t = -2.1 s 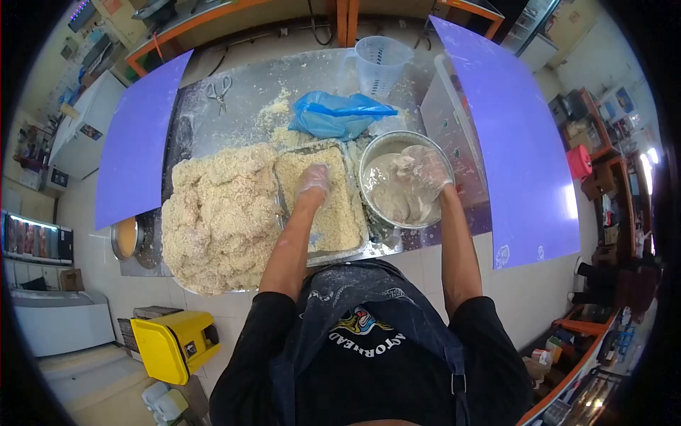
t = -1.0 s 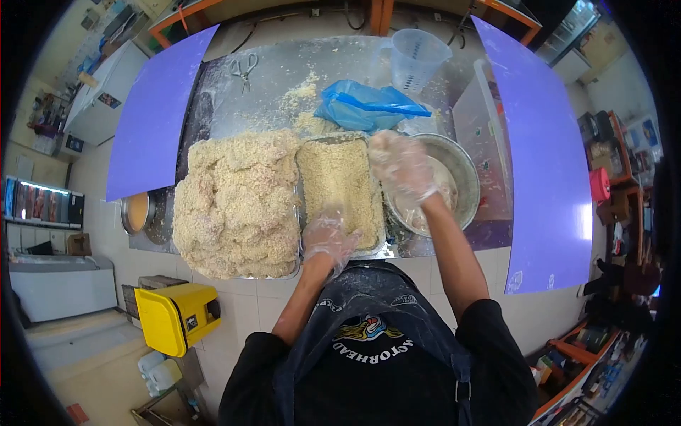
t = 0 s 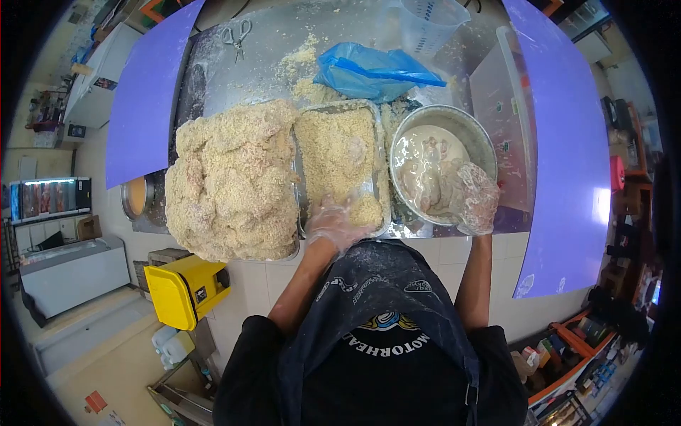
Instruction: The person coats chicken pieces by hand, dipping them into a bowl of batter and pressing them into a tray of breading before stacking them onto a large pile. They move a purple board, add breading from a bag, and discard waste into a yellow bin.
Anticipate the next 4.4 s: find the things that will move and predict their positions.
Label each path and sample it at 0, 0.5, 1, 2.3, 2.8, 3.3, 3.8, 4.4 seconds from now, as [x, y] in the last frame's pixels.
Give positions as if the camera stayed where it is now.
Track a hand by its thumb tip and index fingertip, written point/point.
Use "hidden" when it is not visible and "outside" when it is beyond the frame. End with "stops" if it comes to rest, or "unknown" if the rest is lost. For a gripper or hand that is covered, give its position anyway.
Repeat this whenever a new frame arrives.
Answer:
chicken piece: [345, 151] [345, 151] [347, 145] [329, 140] [329, 140] [329, 140] [329, 140] [312, 129]
left hand: [361, 219]/[353, 193] [357, 195]/[336, 170] [373, 146]/[359, 118] [362, 203]/[361, 183] [379, 201]/[366, 178] [379, 178]/[371, 148] [368, 182]/[356, 157] [342, 143]/[321, 115]

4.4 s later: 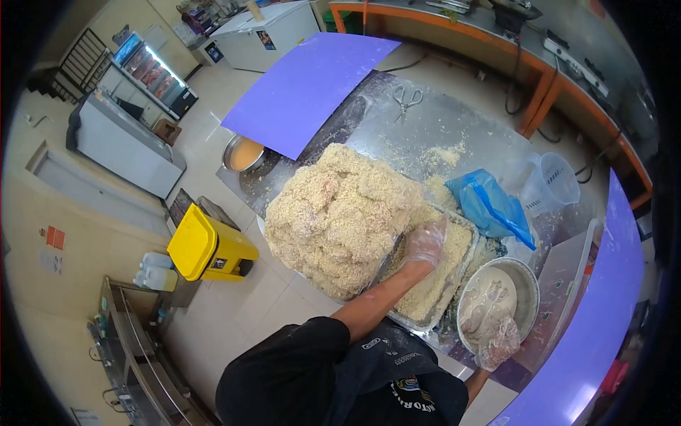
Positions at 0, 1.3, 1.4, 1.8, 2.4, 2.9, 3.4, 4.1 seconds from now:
chicken piece: [426, 222] [330, 161] [337, 160] stops
chicken piece: hidden hidden hidden [486, 288] [496, 293] [503, 301] [505, 301] [502, 314]
left hand: [442, 248]/[442, 218] [324, 155]/[326, 136] [321, 153]/[318, 129] [345, 170]/[334, 151] [438, 280]/[450, 255] [436, 256]/[441, 246] [436, 254]/[440, 247] [430, 251]/[430, 236]
right hand: [501, 327]/[505, 319] [500, 325]/[506, 317] [493, 325]/[504, 314] [491, 295]/[495, 283] [487, 299]/[495, 288] [511, 293]/[514, 282] [506, 302]/[512, 290] [505, 320]/[516, 304]

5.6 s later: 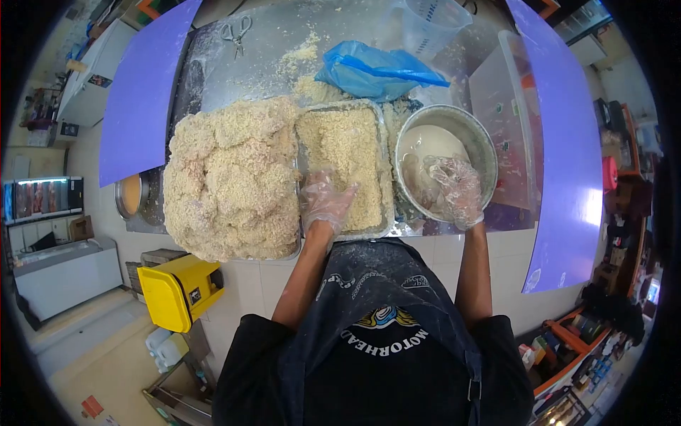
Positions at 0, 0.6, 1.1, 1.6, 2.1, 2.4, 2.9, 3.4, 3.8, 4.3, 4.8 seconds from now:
chicken piece: [345, 147] [345, 147] [345, 147] [345, 147] [343, 141] [343, 153] [349, 142] [349, 142] [349, 142] [335, 140] [325, 149]
left hand: [351, 186]/[324, 167] [354, 182]/[348, 177] [398, 115]/[387, 97] [375, 205]/[362, 179] [372, 139]/[348, 111] [358, 162]/[354, 145] [369, 196]/[374, 156] [357, 169]/[326, 144] [375, 190]/[374, 168] [364, 138]/[336, 110] [340, 158]/[332, 131]
right hand: [439, 179]/[442, 166] [452, 194]/[450, 182] [449, 192]/[449, 183] [445, 196]/[444, 186] stops

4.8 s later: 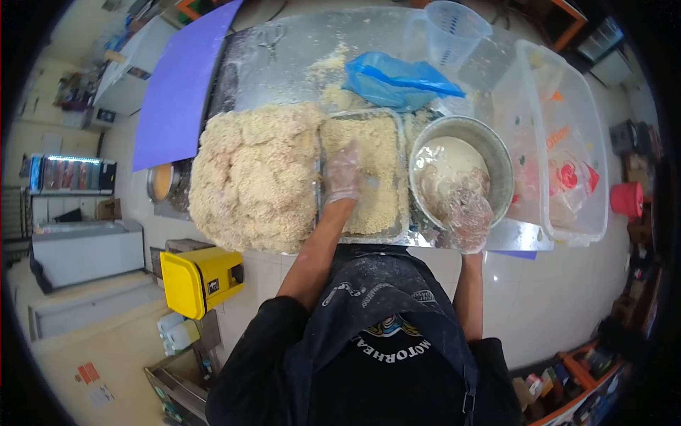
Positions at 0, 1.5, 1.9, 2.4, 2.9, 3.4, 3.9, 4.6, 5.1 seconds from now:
chicken piece: [346, 154] [356, 175] [356, 173] [356, 164] [356, 164] [354, 163] [355, 180] [294, 171] [267, 164]
left hand: [359, 164]/[353, 138] [374, 157]/[383, 136] [373, 152]/[372, 141] [390, 228]/[382, 203] [379, 208]/[373, 193] [387, 160]/[364, 127] [367, 185]/[348, 165] [276, 183]/[270, 144] [366, 187]/[362, 155]

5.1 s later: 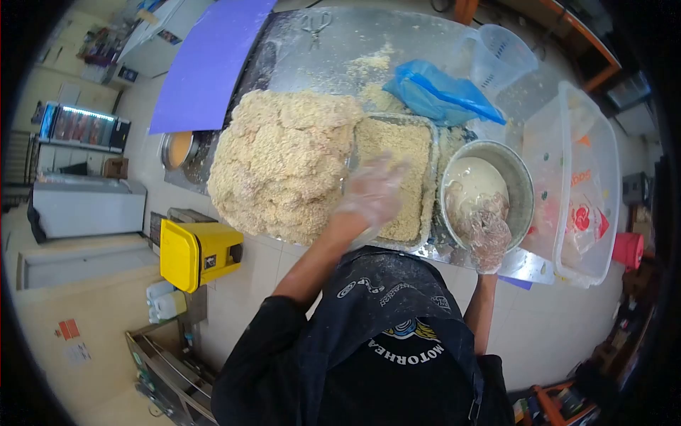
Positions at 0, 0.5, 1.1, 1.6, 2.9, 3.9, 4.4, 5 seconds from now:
left hand: [398, 193]/[400, 160] [395, 177]/[398, 174] [346, 196]/[352, 185] [233, 163]/[231, 144] [547, 327]/[544, 322] [602, 284]/[609, 272] [605, 257]/[608, 243] [602, 248]/[605, 235]
right hand: [477, 230]/[482, 220] [474, 223]/[480, 214] [474, 218]/[476, 213] [477, 221]/[481, 213] [559, 359]/[559, 350] [606, 298]/[611, 281] [598, 284]/[597, 270] [565, 290]/[561, 286]

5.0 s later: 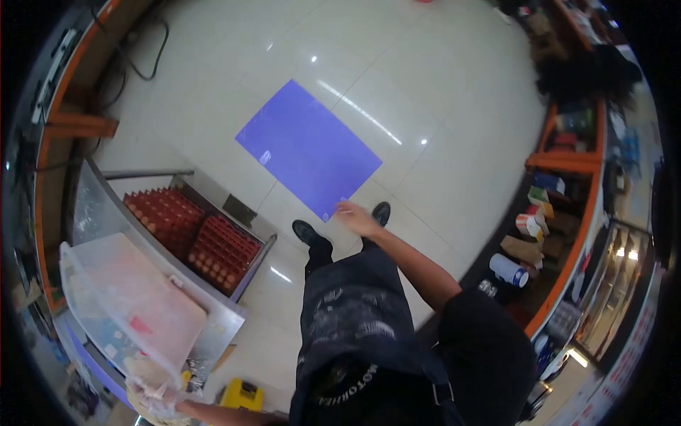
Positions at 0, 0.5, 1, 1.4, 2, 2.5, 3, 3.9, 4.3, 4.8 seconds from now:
purple board with white smudges: [309, 149] [316, 156] [314, 164] [334, 144] [332, 143] [133, 236] [143, 248] [131, 338] stops
left hand: [148, 374]/[137, 374] [274, 270]/[266, 269] [273, 265]/[266, 264] [248, 232]/[240, 226] outside outside [152, 394]/[144, 388] [167, 402]/[165, 399] [174, 411]/[167, 410] [167, 409]/[163, 409]
right hand: [334, 214]/[333, 206] [364, 170]/[379, 158] [364, 174]/[374, 171] [387, 182]/[387, 175] [509, 265]/[505, 248] [400, 361]/[392, 353] [275, 374]/[275, 365] [199, 408]/[196, 407] [162, 388]/[156, 383] [154, 385]/[147, 379]

